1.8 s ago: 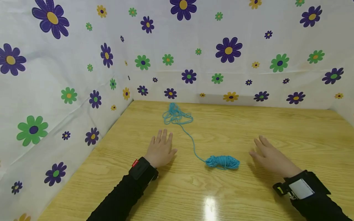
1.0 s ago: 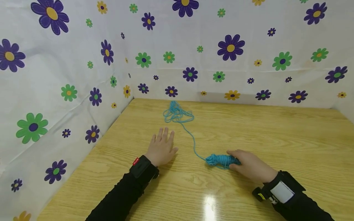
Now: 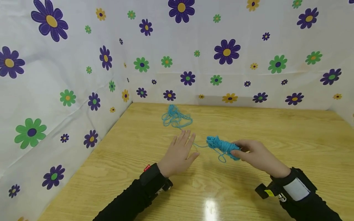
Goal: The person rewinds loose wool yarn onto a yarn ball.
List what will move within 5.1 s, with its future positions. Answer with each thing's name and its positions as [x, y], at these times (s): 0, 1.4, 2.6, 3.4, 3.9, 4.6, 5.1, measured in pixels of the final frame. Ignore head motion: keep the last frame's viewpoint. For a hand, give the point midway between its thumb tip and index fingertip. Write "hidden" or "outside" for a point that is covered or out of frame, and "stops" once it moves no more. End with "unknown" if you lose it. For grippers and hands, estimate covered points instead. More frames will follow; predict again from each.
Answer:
blue yarn bundle with loose tail: [223, 147] [230, 140] [228, 165] [228, 147] [227, 135] [229, 152] [227, 169]
left hand: [190, 140] [220, 149] [209, 145] [218, 150] [221, 151] [220, 154] [213, 156]
right hand: [221, 145] [228, 139] [229, 156] [223, 144] [228, 134] [230, 142] [227, 156]

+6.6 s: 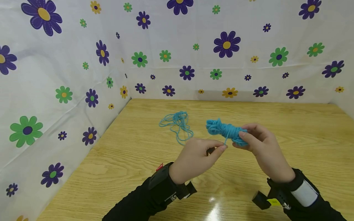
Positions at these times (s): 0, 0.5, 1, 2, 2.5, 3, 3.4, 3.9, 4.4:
blue yarn bundle with loose tail: [227, 131] [232, 131] [240, 150] [229, 158] [231, 143] [227, 134] [231, 133] [234, 149] [233, 166]
left hand: [217, 145] [220, 145] [218, 149] [216, 151] [217, 150] [217, 147] [218, 147] [211, 150] [212, 151]
right hand: [230, 129] [233, 126] [234, 134] [225, 149] [227, 138] [229, 133] [233, 131] [233, 136] [228, 149]

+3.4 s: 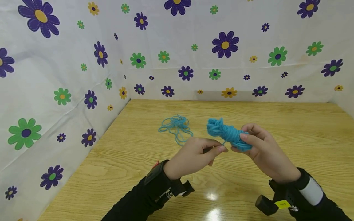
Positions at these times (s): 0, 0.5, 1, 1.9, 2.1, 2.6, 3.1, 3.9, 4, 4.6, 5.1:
blue yarn bundle with loose tail: [229, 134] [233, 150] [231, 167] [225, 153] [227, 144] [229, 131] [233, 145] [231, 167] [230, 167] [227, 156] [229, 145]
left hand: [216, 148] [210, 151] [210, 152] [212, 149] [214, 149] [217, 152] [216, 153] [212, 155] [212, 154] [211, 152] [214, 152]
right hand: [231, 132] [231, 137] [226, 150] [221, 146] [224, 141] [231, 133] [233, 135] [224, 150] [223, 150] [223, 144] [224, 138]

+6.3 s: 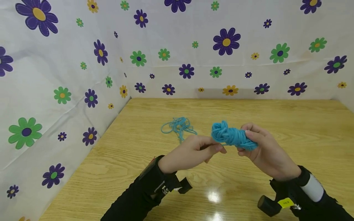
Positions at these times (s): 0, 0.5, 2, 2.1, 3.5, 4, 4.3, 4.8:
blue yarn bundle with loose tail: [233, 136] [231, 155] [227, 140] [226, 139] [235, 143] [233, 160] [229, 163] [225, 162]
left hand: [215, 147] [205, 148] [209, 145] [210, 146] [214, 152] [210, 150] stops
right hand: [234, 131] [229, 142] [224, 138] [224, 137] [232, 136] [227, 145] [224, 150] [219, 151]

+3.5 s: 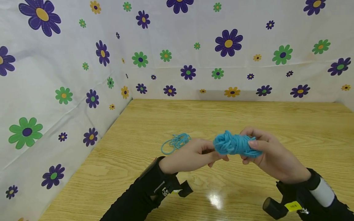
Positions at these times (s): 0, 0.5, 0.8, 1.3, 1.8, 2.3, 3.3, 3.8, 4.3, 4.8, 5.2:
blue yarn bundle with loose tail: [237, 145] [235, 162] [231, 166] [227, 164] [230, 147] [230, 134] [243, 144] [235, 165] [228, 163] [230, 148] [229, 138]
left hand: [216, 154] [212, 152] [212, 152] [212, 151] [213, 153] [217, 155] [212, 151] [207, 147] [209, 149] [212, 150] [214, 151]
right hand: [235, 137] [230, 147] [226, 152] [221, 153] [224, 142] [230, 132] [239, 135] [229, 149] [224, 150] [224, 141] [228, 134]

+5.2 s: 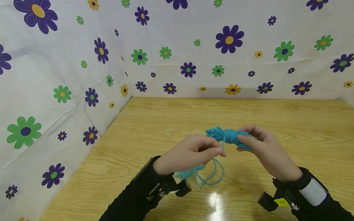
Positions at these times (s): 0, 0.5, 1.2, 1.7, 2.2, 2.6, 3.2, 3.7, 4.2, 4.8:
blue yarn bundle with loose tail: [230, 137] [236, 128] [242, 141] [241, 160] [235, 172] [229, 168] [230, 152] [227, 139] [234, 129] [236, 142]
right hand: [229, 133] [236, 128] [237, 132] [231, 142] [226, 153] [223, 151] [222, 141] [227, 136] [235, 130] [234, 136]

